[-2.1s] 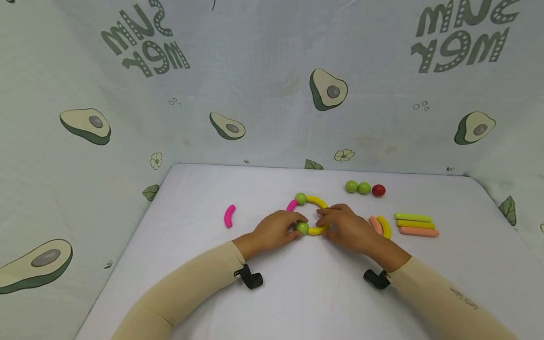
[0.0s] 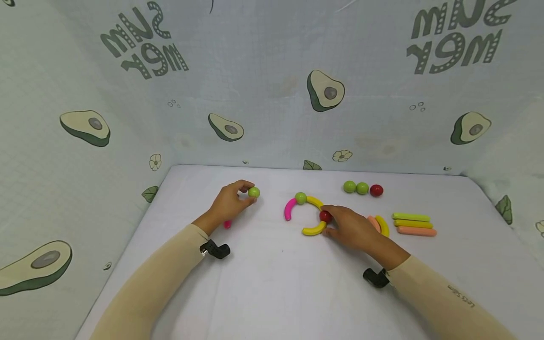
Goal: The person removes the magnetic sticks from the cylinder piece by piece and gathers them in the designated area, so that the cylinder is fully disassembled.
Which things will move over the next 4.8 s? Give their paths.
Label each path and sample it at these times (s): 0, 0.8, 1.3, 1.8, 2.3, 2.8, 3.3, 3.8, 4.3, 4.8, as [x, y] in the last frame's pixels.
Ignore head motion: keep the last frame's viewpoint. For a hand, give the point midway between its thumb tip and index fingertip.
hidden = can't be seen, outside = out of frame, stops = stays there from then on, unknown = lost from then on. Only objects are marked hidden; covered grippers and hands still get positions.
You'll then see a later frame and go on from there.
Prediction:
green ball: [254, 193] [240, 177] stops
left hand: [264, 194] [250, 177] [246, 175] [245, 176] [245, 175] [256, 173] [288, 200] [300, 213] stops
right hand: [334, 223] [334, 223] [334, 223] [334, 224] [334, 223] [333, 221] [328, 204] [313, 198] stops

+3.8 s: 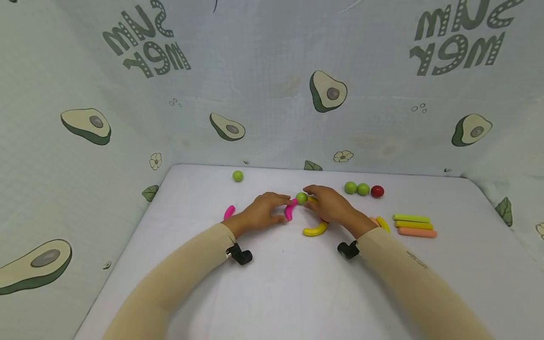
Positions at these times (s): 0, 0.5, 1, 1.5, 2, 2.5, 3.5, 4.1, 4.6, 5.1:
curved pink stick: [290, 209] [290, 209] [290, 211] [289, 218] [285, 217] [272, 211] [236, 207] [222, 212] [222, 215] [221, 216]
left hand: [301, 213] [305, 213] [305, 215] [304, 220] [300, 220] [285, 213] [247, 210] [232, 214] stops

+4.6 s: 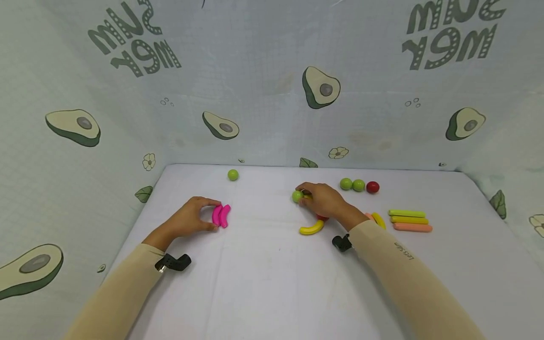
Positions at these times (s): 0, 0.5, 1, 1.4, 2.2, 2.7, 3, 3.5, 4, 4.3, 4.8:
curved yellow stick: [313, 230] [313, 230] [312, 229] [298, 228] [296, 228] [292, 232] [290, 235] [283, 239] [279, 237] [273, 236] [253, 224]
red ball: [323, 217] [323, 217] [321, 214] [313, 217] [310, 219] stops
left hand: [227, 218] [227, 214] [255, 213] [288, 233] [304, 229] [301, 232] [297, 233] [297, 242] [294, 240] [287, 237] [266, 226]
right hand: [309, 197] [314, 197] [330, 216] [323, 219] stops

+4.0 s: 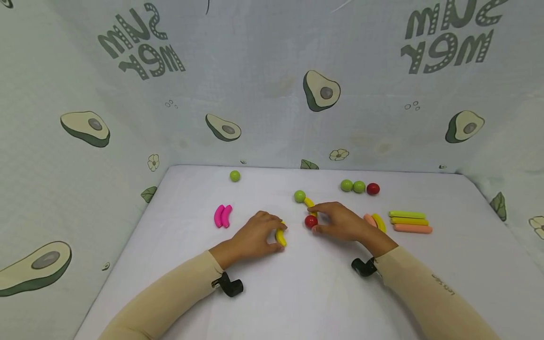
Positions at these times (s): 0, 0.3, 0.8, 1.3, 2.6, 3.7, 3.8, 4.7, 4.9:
curved yellow stick: [280, 237] [274, 236] [255, 224] [237, 217] [210, 213] stops
left hand: [294, 240] [287, 237] [267, 225] [249, 218] [221, 213] [226, 212] [233, 211] [295, 230] [302, 229]

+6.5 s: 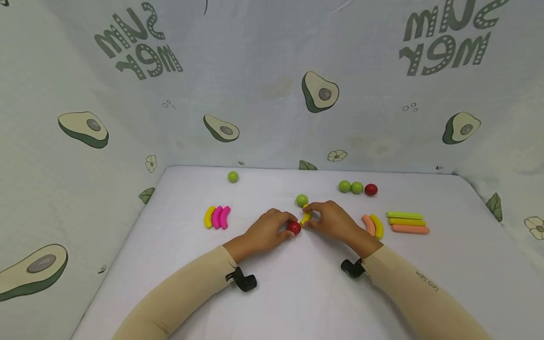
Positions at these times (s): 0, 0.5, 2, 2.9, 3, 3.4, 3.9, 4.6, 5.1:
red ball: [294, 228] [281, 215] [234, 181] [219, 179] stops
left hand: [305, 229] [291, 217] [242, 183] [227, 180] [226, 180] [225, 180] [237, 170] [295, 195] [312, 203]

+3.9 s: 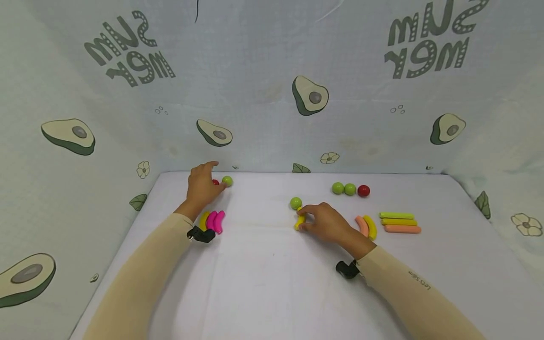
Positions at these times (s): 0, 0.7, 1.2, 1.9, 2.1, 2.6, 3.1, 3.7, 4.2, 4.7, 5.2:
green ball: [296, 203] [296, 203] [296, 203] [295, 204] [294, 202] [279, 191] [263, 181] [232, 172] [217, 171] [206, 172] [201, 178]
left hand: [230, 174] [288, 197] [306, 205] [306, 205] [305, 203] [290, 193] [273, 182] [242, 172] [226, 170] [213, 172] [209, 179]

